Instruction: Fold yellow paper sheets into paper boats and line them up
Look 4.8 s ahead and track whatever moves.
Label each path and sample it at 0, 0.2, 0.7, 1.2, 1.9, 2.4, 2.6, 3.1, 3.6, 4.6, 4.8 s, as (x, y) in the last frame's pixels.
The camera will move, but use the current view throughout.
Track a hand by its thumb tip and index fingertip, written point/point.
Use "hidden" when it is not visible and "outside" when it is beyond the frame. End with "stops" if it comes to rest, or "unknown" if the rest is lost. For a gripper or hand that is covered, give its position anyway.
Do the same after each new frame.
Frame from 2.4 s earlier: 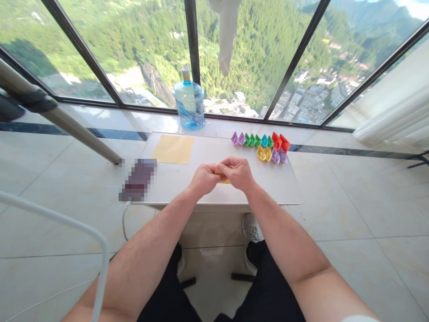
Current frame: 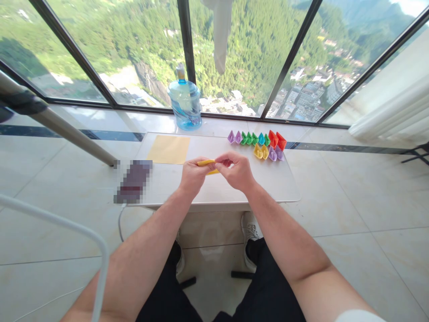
right hand: (217, 164)/(215, 163) (217, 164)/(215, 163) (219, 164)/(214, 162) (212, 164)/(214, 160) (212, 161)/(216, 160) (216, 157)/(218, 160) (216, 157)/(218, 160) (218, 155)/(220, 157) (219, 155)/(219, 158) (219, 158)/(223, 164) (217, 164)/(221, 168)

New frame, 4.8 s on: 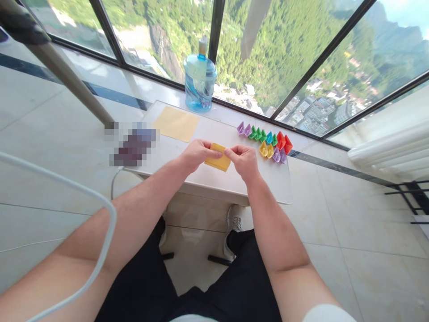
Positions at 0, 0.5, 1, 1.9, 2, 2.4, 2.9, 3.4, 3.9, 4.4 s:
folded yellow paper: (218, 157) (223, 153) (226, 144) stops
left hand: (225, 155)/(223, 152) (223, 154)/(219, 150) (220, 151)/(221, 137) (218, 143)/(220, 136) (218, 143)/(220, 135) (218, 143)/(220, 137) (216, 144)/(219, 138) stops
right hand: (224, 150)/(226, 155) (227, 147)/(228, 148) (231, 145)/(236, 135) (235, 147)/(233, 145) (235, 148)/(232, 145) (234, 148)/(231, 144) (237, 150)/(231, 143) stops

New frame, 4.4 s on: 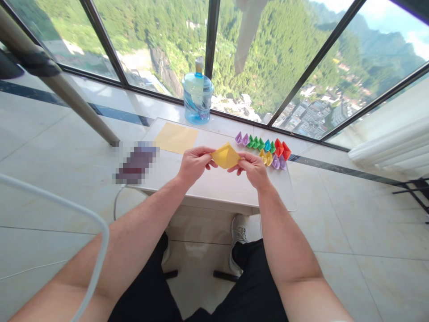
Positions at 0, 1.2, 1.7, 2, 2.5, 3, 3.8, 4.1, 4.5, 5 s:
folded yellow paper: (226, 157) (224, 158) (225, 158) (224, 158) (224, 157) (221, 156) (218, 153) (216, 153) (217, 154) (222, 154)
left hand: (213, 156)/(217, 153) (210, 159)/(211, 156) (213, 159)/(218, 155) (213, 159)/(217, 155) (211, 158)/(212, 156) (224, 161)/(220, 159) (221, 158)/(218, 156) (222, 159)/(219, 156) (222, 159)/(220, 157) (218, 155)/(213, 157)
right hand: (237, 161)/(229, 155) (234, 162)/(228, 156) (232, 155)/(229, 158) (230, 158)/(228, 156) (234, 164)/(229, 161) (230, 166)/(224, 162) (228, 157)/(228, 160) (227, 157)/(228, 160) (226, 157)/(227, 163) (226, 159)/(228, 163)

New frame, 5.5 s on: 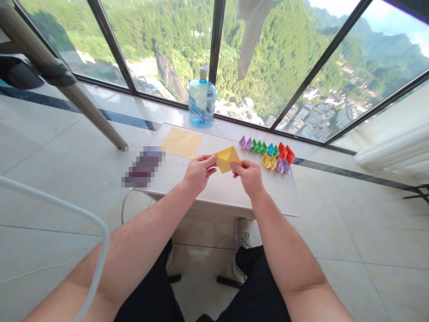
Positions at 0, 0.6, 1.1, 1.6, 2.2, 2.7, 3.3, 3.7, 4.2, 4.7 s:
folded yellow paper: (227, 158) (224, 161) (225, 158) (233, 159) (227, 161) (230, 166) (229, 167) stops
left hand: (219, 156)/(215, 159) (228, 166)/(225, 163) (225, 162)/(222, 163) (224, 171)/(228, 162) (221, 159)/(217, 159) (225, 165)/(222, 163) (223, 163)/(223, 161) (221, 164)/(222, 161) (217, 164)/(219, 161) (224, 162)/(220, 159)
right hand: (231, 163)/(232, 167) (226, 165)/(229, 171) (232, 160)/(232, 164) (229, 163)/(227, 165) (235, 162)/(231, 166) (234, 166)/(231, 169) (234, 166)/(228, 166) (237, 169)/(232, 163) (237, 172)/(232, 166) (235, 171)/(230, 168)

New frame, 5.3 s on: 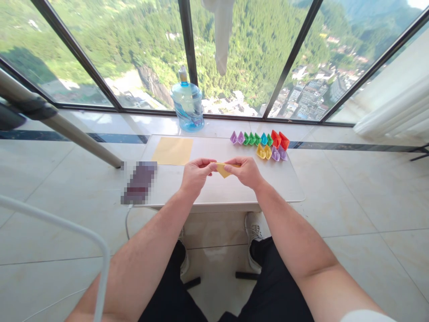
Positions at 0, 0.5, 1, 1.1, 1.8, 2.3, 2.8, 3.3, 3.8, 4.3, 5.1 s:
folded yellow paper: (223, 169) (222, 169) (221, 170) (222, 171) (220, 172) (219, 171) (221, 171) (223, 173) (223, 157) (220, 159) (218, 165)
left hand: (220, 163)/(216, 163) (219, 163)/(215, 164) (217, 163)/(213, 166) (218, 164)/(214, 167) (223, 168)/(218, 168) (218, 167)/(214, 168) (220, 168)/(216, 171) (221, 170)/(216, 174) (223, 168)/(220, 169) (224, 175)/(218, 154) (222, 174)/(221, 158)

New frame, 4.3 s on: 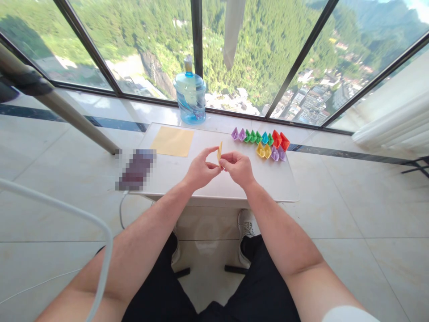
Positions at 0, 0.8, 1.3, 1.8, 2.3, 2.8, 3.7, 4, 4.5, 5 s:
folded yellow paper: (220, 153) (217, 159) (218, 160) (219, 160) (220, 158) (224, 157) (215, 157) (215, 158) (215, 158) (212, 162)
left hand: (223, 169)/(218, 148) (220, 168)/(221, 152) (217, 167)/(222, 153) (214, 161)/(216, 160) (216, 161)/(216, 150) (221, 162)/(220, 151) (213, 151)/(219, 153) (213, 151)/(216, 151) (214, 151)/(215, 153) (213, 153)/(221, 159)
right hand: (219, 161)/(220, 159) (218, 160)/(218, 158) (224, 159)/(221, 161) (222, 160)/(223, 165) (224, 157)/(226, 159) (224, 154)/(228, 151) (223, 160)/(219, 150) (220, 162)/(215, 153) (218, 163)/(214, 151) (222, 155)/(219, 150)

